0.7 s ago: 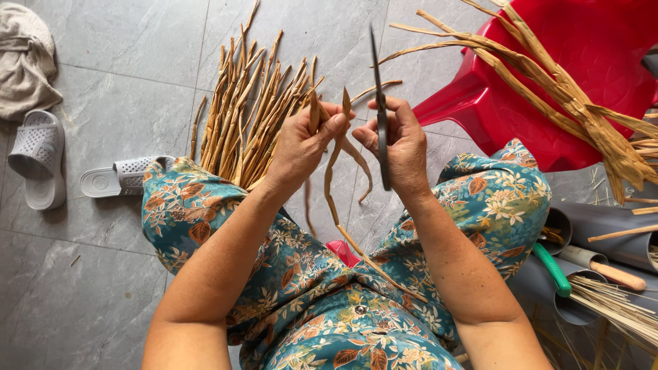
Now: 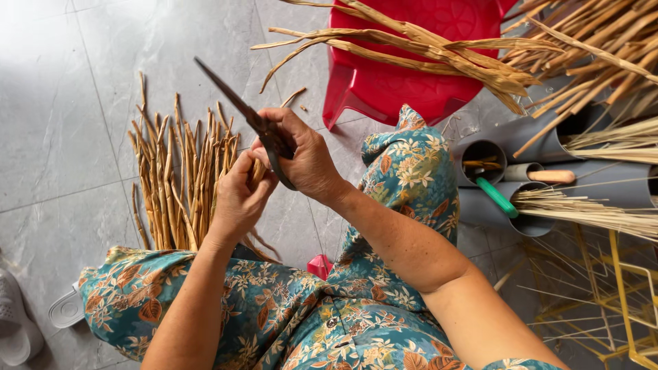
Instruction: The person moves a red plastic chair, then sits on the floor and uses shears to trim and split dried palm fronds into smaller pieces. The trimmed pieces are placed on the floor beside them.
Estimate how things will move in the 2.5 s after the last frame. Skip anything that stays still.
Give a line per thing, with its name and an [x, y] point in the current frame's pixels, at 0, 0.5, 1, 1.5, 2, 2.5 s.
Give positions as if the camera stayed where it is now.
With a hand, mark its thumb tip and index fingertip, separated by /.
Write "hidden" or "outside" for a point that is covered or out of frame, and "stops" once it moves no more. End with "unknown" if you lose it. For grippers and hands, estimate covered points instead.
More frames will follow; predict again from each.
large metal shears with black handles: [258, 123] [407, 63] [523, 61] [539, 50] [486, 48] [370, 39]
small bunch of dried palm fronds: [256, 171] [238, 93] outside outside hidden hidden
left hand: [274, 174]/[267, 158] [240, 111]/[249, 108] outside [478, 64]/[500, 15] [165, 87]/[158, 85] [192, 221]/[179, 216]
right hand: [254, 151]/[258, 118] [375, 80]/[395, 50] [468, 81]/[489, 55] [495, 66]/[505, 45] [457, 72]/[458, 60] [352, 68]/[355, 51]

